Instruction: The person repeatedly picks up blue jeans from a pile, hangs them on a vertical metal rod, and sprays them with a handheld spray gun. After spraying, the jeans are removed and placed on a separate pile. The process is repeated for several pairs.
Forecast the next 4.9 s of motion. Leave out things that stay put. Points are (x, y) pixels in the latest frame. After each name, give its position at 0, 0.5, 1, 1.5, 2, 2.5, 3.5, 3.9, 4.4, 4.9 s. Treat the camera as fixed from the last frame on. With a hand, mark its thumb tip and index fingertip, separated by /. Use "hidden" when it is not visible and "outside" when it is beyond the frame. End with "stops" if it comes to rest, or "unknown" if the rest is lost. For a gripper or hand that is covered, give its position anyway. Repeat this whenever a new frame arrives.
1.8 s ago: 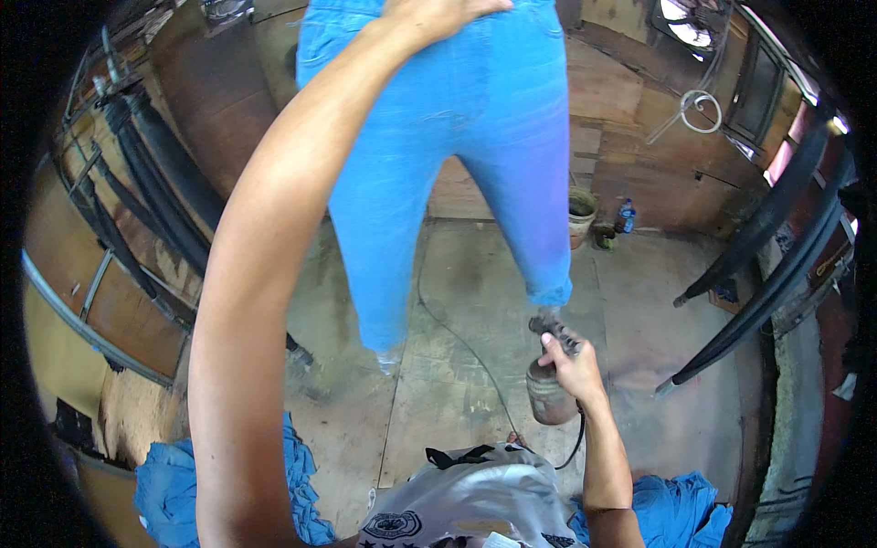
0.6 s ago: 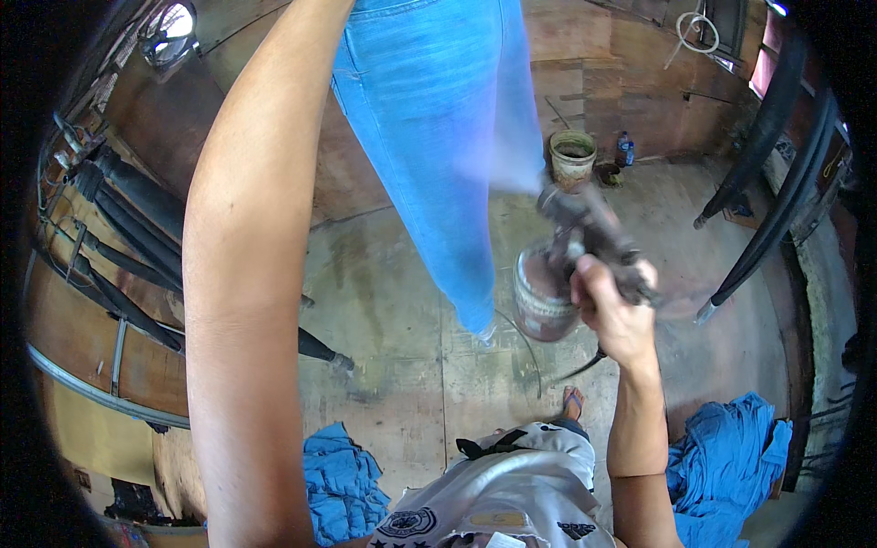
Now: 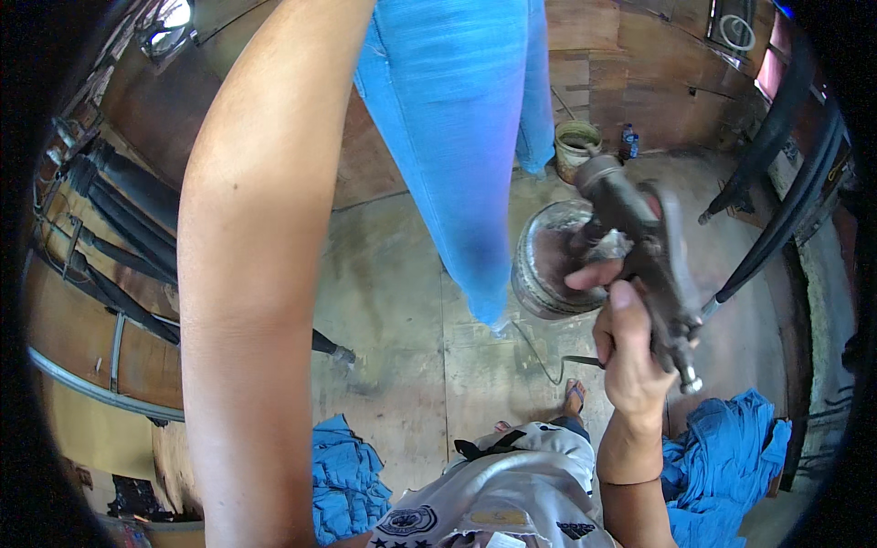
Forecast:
metal spray gun with jar: (603, 247) (533, 378) (604, 362) (649, 283) (704, 176) (724, 159) (624, 256) (643, 199) (613, 260) (575, 312)
blue jeans: (459, 116) (450, 102) (450, 81) (443, 107) (454, 81) (460, 70) (462, 101) (449, 95) (444, 89) (459, 94)
right hand: (604, 287)/(626, 213) (524, 360)/(524, 339) (608, 353)/(607, 316) (653, 269)/(646, 227) (722, 187)/(711, 129) (750, 176)/(742, 144) (626, 237)/(612, 188) (687, 228)/(671, 164) (628, 255)/(609, 180) (580, 285)/(561, 221)

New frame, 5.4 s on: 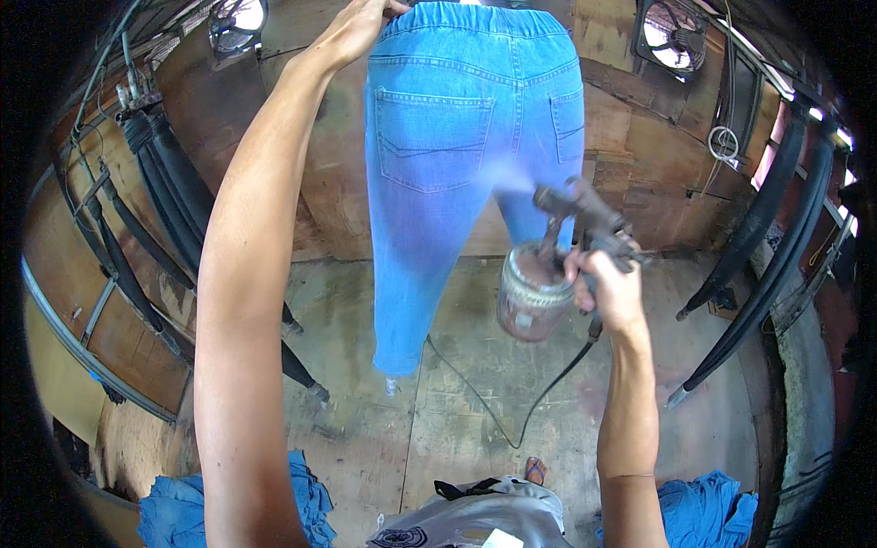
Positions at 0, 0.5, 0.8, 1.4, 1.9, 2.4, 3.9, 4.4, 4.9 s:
metal spray gun with jar: (554, 258) (529, 391) (590, 382) (689, 247) (671, 250) (682, 247) (686, 237) stops
blue jeans: (469, 167) (482, 158) (496, 162) (490, 154) stops
left hand: (380, 2)/(402, 16) outside outside (690, 119)/(670, 134) (685, 173)/(676, 192) (569, 332)/(563, 335) (415, 545)/(420, 536) (427, 498)/(426, 501) (436, 467)/(439, 472)
right hand: (580, 261)/(565, 248) (527, 382)/(522, 351) (586, 374)/(581, 346) (703, 252)/(699, 213) (685, 237)/(674, 217) (691, 268)/(704, 252) (585, 253)/(578, 202) (611, 186)/(579, 144) (613, 169)/(601, 135)

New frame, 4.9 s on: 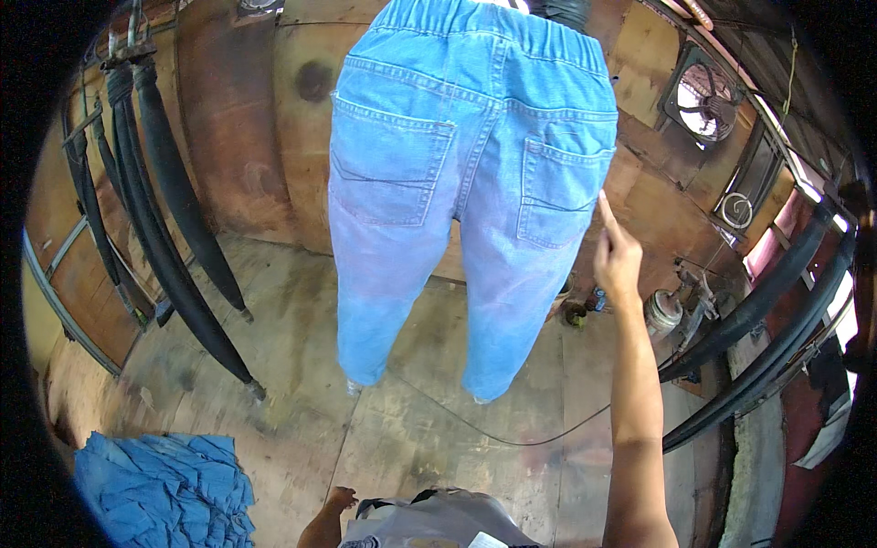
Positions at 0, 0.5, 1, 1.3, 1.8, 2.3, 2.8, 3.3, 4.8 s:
blue jeans: (466, 185) (466, 185) (466, 185) (466, 185) (466, 185) (466, 185) (475, 199) (520, 268) (328, 534)
left hand: (355, 488)/(358, 493) (315, 507)/(317, 512) (300, 481)/(302, 485) (300, 487)/(298, 490) (333, 459)/(335, 463) (331, 378)/(334, 384) (343, 324)/(358, 327) (384, 359)/(386, 371) outside
right hand: (604, 237)/(600, 197) (465, 243)/(464, 222) (374, 233)/(387, 171) (411, 246)/(424, 183) (482, 236)/(501, 192) (530, 248)/(511, 230) (527, 341)/(516, 338) (512, 376)/(506, 381) (409, 527)/(421, 524)

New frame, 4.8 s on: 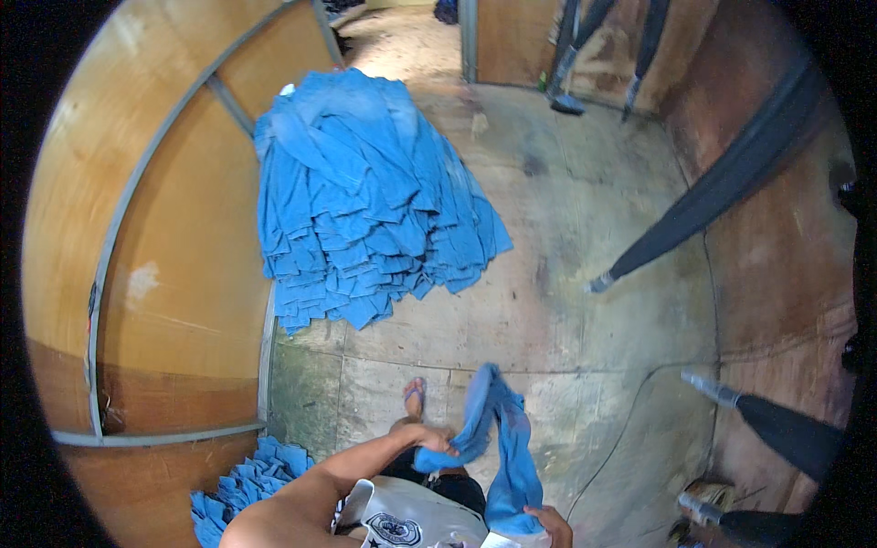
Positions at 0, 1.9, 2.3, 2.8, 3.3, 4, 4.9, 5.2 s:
blue jeans: (496, 438) (352, 153) hidden hidden hidden hidden hidden hidden
left hand: (455, 453)/(441, 449) (357, 284)/(361, 281) (463, 312)/(459, 312) (432, 484)/(427, 477) (450, 480)/(445, 472) outside outside outside/(433, 538)
right hand: (525, 506)/(525, 509) (426, 513)/(427, 511) (309, 493)/(305, 487) outside outside outside unknown

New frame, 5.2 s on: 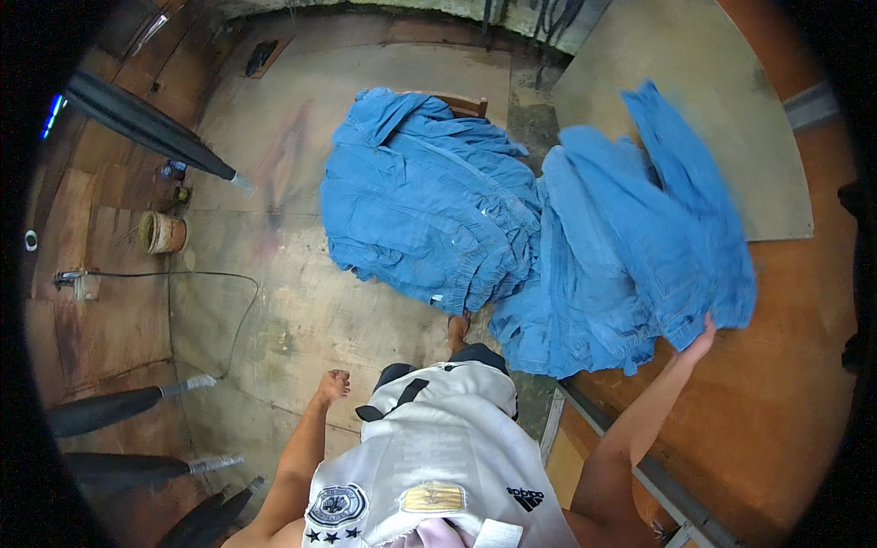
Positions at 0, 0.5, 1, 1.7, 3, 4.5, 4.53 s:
blue jeans: (658, 226) (605, 234) (605, 234) (605, 234) hidden hidden hidden
blue jeans: (432, 212) (430, 213) (411, 219) (263, 424) (255, 374) (234, 375) (226, 376)
left hand: (347, 370)/(348, 374) (353, 397)/(357, 400) (378, 433)/(382, 434) (307, 456)/(299, 455) (291, 424)/(298, 420) (215, 405)/(222, 405) (203, 407)/(210, 406)
right hand: (707, 316)/(702, 306) (494, 282)/(515, 267) (422, 288)/(432, 270) (265, 442)/(237, 416) (280, 387)/(279, 386) (206, 344)/(211, 344) (192, 342)/(197, 342)

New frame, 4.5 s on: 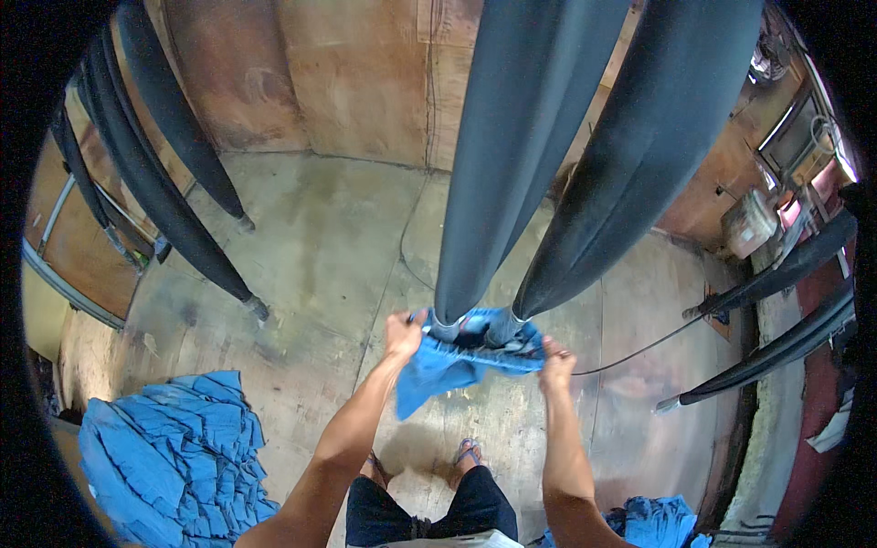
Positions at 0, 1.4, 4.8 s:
blue jeans: (459, 356) outside outside

